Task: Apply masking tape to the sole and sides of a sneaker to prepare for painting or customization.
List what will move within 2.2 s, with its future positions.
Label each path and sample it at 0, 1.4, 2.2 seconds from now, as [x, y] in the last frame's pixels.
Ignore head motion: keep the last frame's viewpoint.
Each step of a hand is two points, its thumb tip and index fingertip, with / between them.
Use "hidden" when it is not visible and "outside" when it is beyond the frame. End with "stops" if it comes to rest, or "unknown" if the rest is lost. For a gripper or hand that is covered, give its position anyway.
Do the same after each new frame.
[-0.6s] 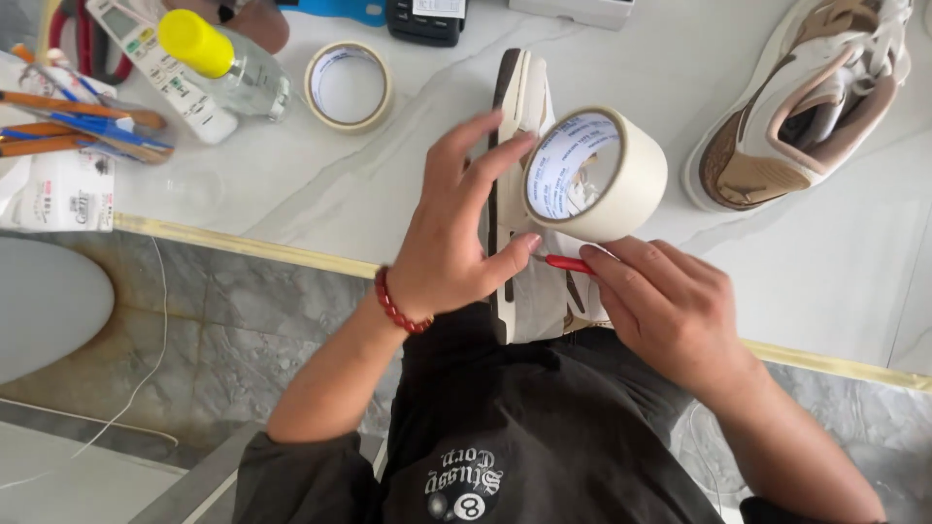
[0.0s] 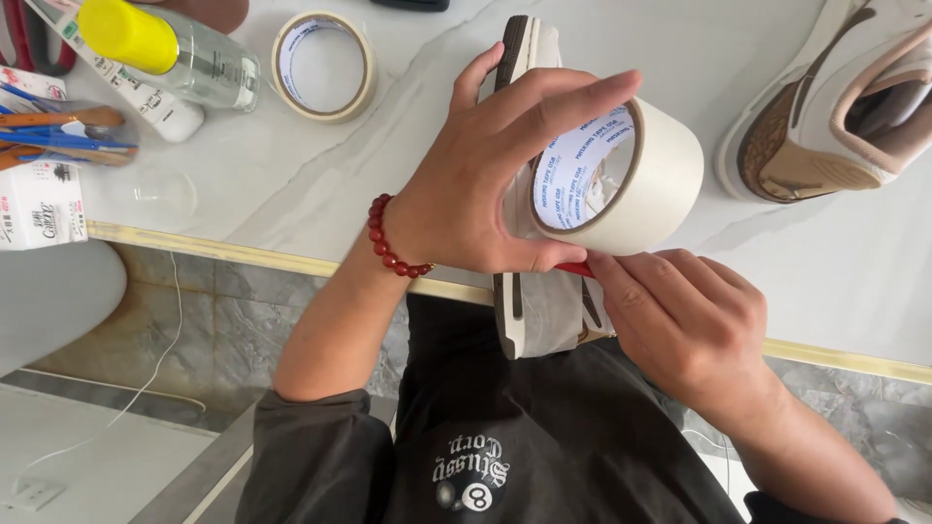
red craft knife: [578, 268] [569, 258] [562, 257]
left hand: [580, 273]/[624, 92] [523, 253]/[479, 160] [521, 256]/[483, 163]

